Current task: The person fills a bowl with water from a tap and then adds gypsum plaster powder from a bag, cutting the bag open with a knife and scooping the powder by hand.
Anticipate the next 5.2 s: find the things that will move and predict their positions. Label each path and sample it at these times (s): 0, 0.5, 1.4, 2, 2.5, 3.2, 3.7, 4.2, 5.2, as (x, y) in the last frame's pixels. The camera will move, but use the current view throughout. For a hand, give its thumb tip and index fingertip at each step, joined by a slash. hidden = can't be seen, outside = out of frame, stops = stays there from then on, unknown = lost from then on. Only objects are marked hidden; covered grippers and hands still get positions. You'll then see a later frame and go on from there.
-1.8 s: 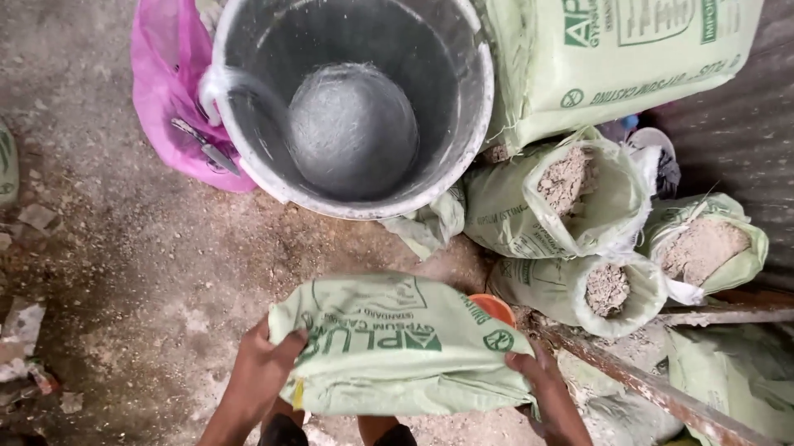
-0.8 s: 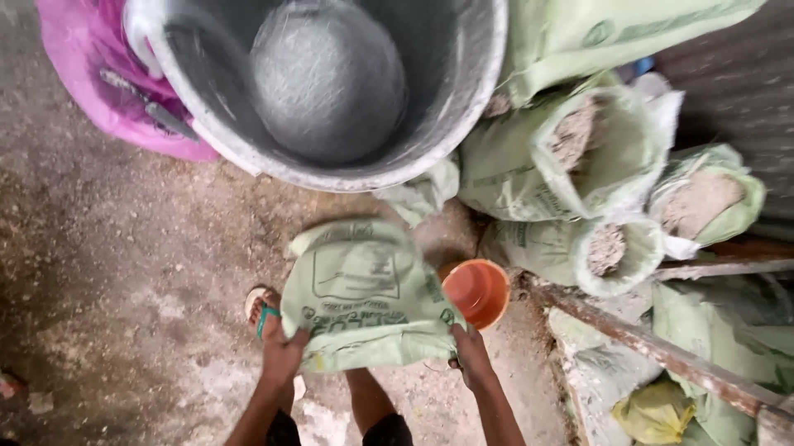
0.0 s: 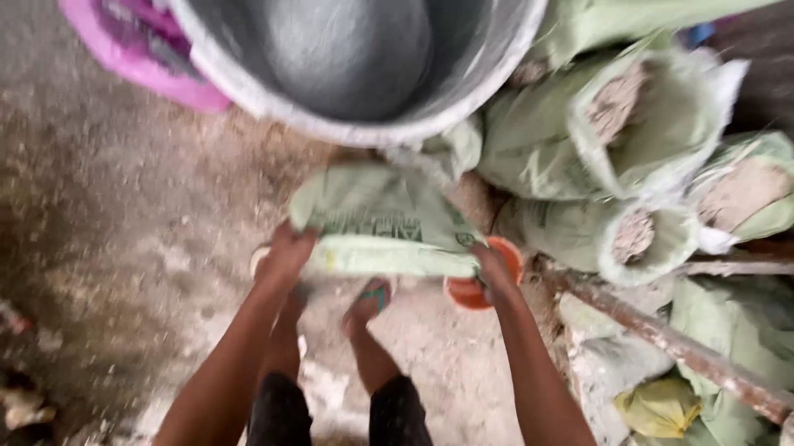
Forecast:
light green gypsum plaster bag: (385, 225) (383, 213) (375, 202) (375, 202) (375, 202) (402, 213) (371, 231) (372, 229) (377, 230)
black-handled knife: (155, 43) (155, 43) (155, 43) (150, 35) (216, 99) (336, 216) (325, 225) (295, 225) (301, 219)
left hand: (318, 227)/(313, 218) (320, 212)/(316, 207) (309, 193)/(314, 185) (167, 53)/(169, 35) (295, 255)/(283, 240) (339, 218)/(321, 205) (345, 228)/(331, 216) (321, 225)/(324, 213) (314, 214)/(312, 203)
right hand: (465, 245)/(478, 238) (464, 244)/(471, 249) (353, 245)/(362, 216) (348, 242)/(362, 238) (349, 233)/(344, 247) (397, 214)/(394, 217) (360, 235)/(373, 234) (353, 212)/(358, 213) (355, 216)/(356, 214)

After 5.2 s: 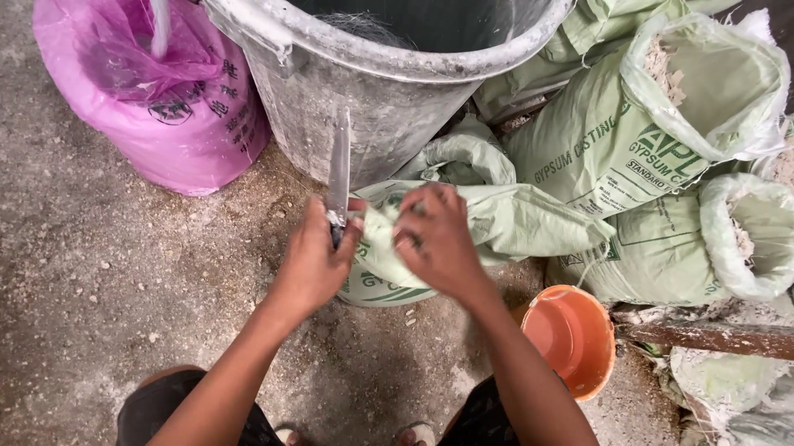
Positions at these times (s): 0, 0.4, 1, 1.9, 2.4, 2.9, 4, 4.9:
light green gypsum plaster bag: (440, 235) (428, 234) (432, 246) (445, 251) (441, 249) (437, 253) (444, 259) (449, 261)
black-handled knife: (337, 196) (387, 237) (428, 257) (366, 216) (355, 215) (348, 210) (440, 272) (401, 247)
left hand: (345, 228)/(340, 215) (386, 285)/(383, 269) (398, 311)/(392, 273) (390, 231)/(368, 231) (376, 245)/(364, 236) (373, 245)/(362, 233) (388, 336)/(403, 277) (408, 324)/(419, 270)
right hand: (401, 231)/(400, 232) (411, 220)/(413, 236) (418, 234)/(410, 243) (402, 247)/(400, 236) (401, 247)/(404, 245) (405, 255)/(411, 253) (431, 244)/(427, 258) (497, 248)/(487, 255)

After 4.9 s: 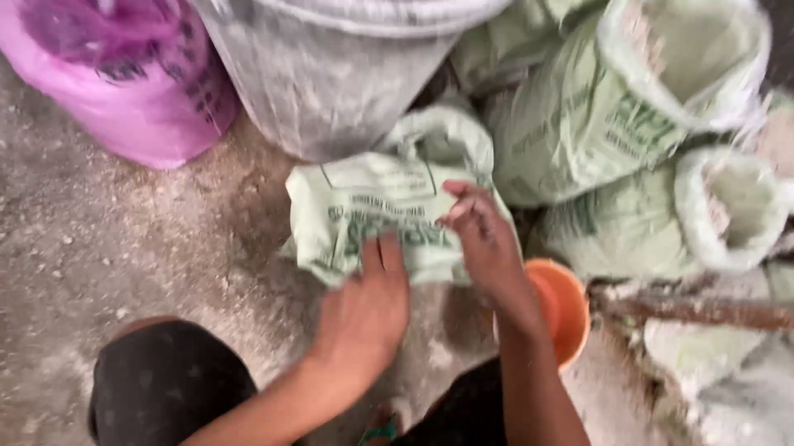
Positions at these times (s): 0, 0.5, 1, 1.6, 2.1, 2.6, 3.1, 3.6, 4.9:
black-handled knife: (343, 204) (326, 193) (349, 235) (345, 248) (401, 229) (373, 245) (378, 252) (281, 212) (365, 188)
left hand: (371, 293)/(382, 238) (320, 238)/(316, 221) (361, 234)/(349, 224) (361, 250)/(359, 244) (375, 274)/(376, 244) (296, 264)/(351, 245) (309, 272)/(360, 250) (292, 228)/(285, 208) (344, 203)/(325, 187)
right hand: (458, 211)/(448, 219) (358, 294)/(369, 280) (405, 237)/(401, 240) (421, 224)/(410, 226) (422, 241)/(423, 250) (419, 258)/(416, 261) (419, 255)/(410, 257) (358, 366)/(386, 367) (417, 205)/(438, 195)

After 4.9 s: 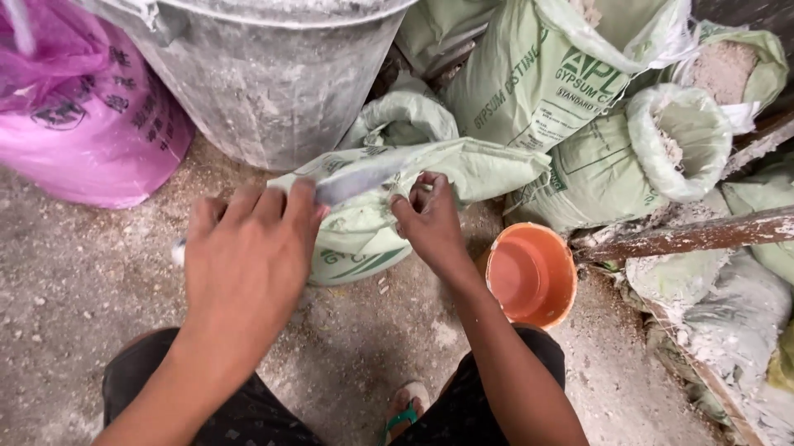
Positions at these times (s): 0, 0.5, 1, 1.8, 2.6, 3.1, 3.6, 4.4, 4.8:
light green gypsum plaster bag: (385, 208) (386, 209) (412, 201) (419, 199) (395, 200) (396, 191) (402, 193) (421, 193) (394, 200)
black-handled knife: (341, 190) hidden hidden hidden (393, 135) (360, 178) (375, 206) (382, 197) (295, 187)
left hand: (323, 209)/(300, 197) (306, 264)/(303, 258) (331, 239)/(333, 249) (315, 189)/(293, 210) (369, 167)/(358, 179) (332, 242)/(330, 231) (348, 244)/(349, 267) (366, 230)/(382, 210) (317, 244)/(306, 246)
right hand: (395, 196)/(414, 183) (384, 204)/(403, 184) (372, 218)/(396, 187) (369, 222)/(393, 190) (405, 190)/(405, 218) (407, 190)/(419, 215) (400, 195)/(413, 222) (390, 222)/(389, 230) (411, 207)/(411, 184)

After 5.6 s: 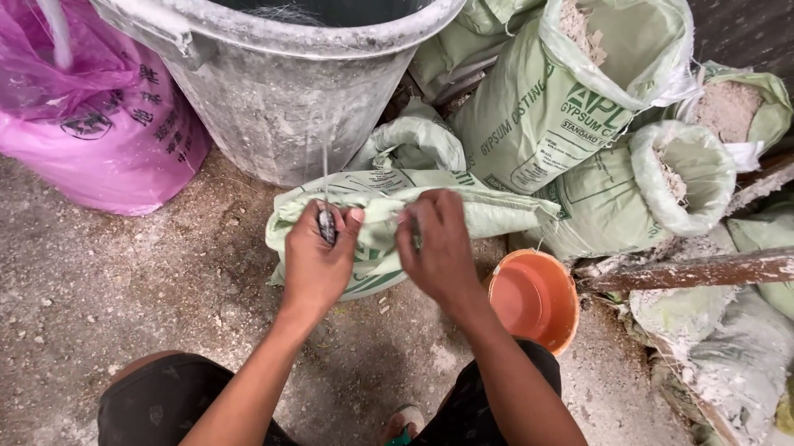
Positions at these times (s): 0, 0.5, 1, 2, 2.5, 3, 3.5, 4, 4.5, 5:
black-handled knife: (326, 204) (385, 233) (410, 210) (421, 208) (391, 208) (358, 221) (156, 189) (106, 91) (65, 99) (65, 99)
white stitching string: hidden hidden (429, 192) (448, 177) (566, 181) (552, 246) (545, 276) (550, 320) (703, 397) hidden
left hand: (358, 217)/(344, 239) (366, 259)/(366, 249) (409, 269)/(398, 238) (427, 255)/(418, 242) (405, 247)/(407, 244) (371, 216)/(355, 191) (139, 222)/(137, 229) (92, 121)/(55, 96) (603, 405)/(569, 428) unknown
right hand: (403, 217)/(405, 218) (430, 206)/(430, 215) (436, 192)/(432, 204) (457, 167)/(446, 180) (641, 146)/(630, 151) (703, 244)/(691, 204) (556, 247)/(547, 236) (629, 325)/(625, 311) outside unknown

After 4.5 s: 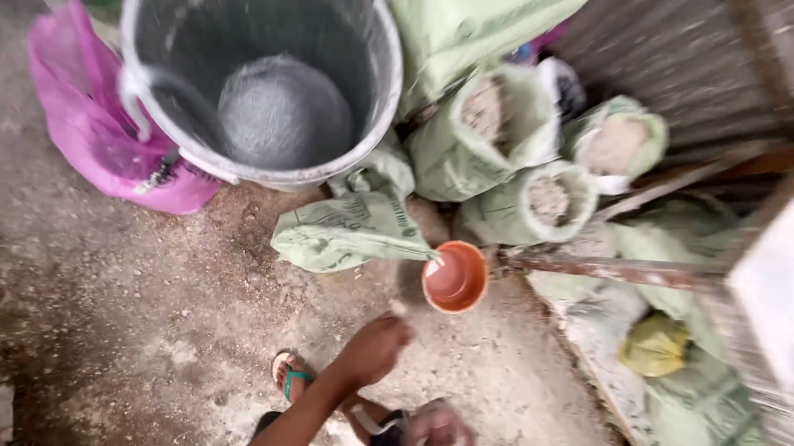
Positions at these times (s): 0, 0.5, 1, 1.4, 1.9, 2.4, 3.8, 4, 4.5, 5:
light green gypsum plaster bag: (347, 233) (347, 233) (347, 233) (347, 233) (347, 233) (347, 233) (356, 232) (362, 243) (356, 234) (358, 223)
white stitching string: (461, 336) outside hidden hidden hidden hidden hidden hidden hidden hidden
left hand: (408, 338)/(398, 345) outside (471, 342)/(464, 323) (471, 282)/(458, 279) (492, 251)/(479, 248) (510, 258)/(498, 251) (327, 207)/(322, 213) (319, 201)/(312, 208) (374, 282)/(343, 254) (295, 279)/(300, 281)
right hand: (449, 403)/(430, 419) outside (691, 233)/(688, 256) (610, 174)/(606, 185) (581, 186)/(583, 188) (598, 190)/(597, 188) (336, 262)/(338, 263) (387, 251)/(387, 254) (354, 252)/(365, 252) (353, 216)/(335, 205)

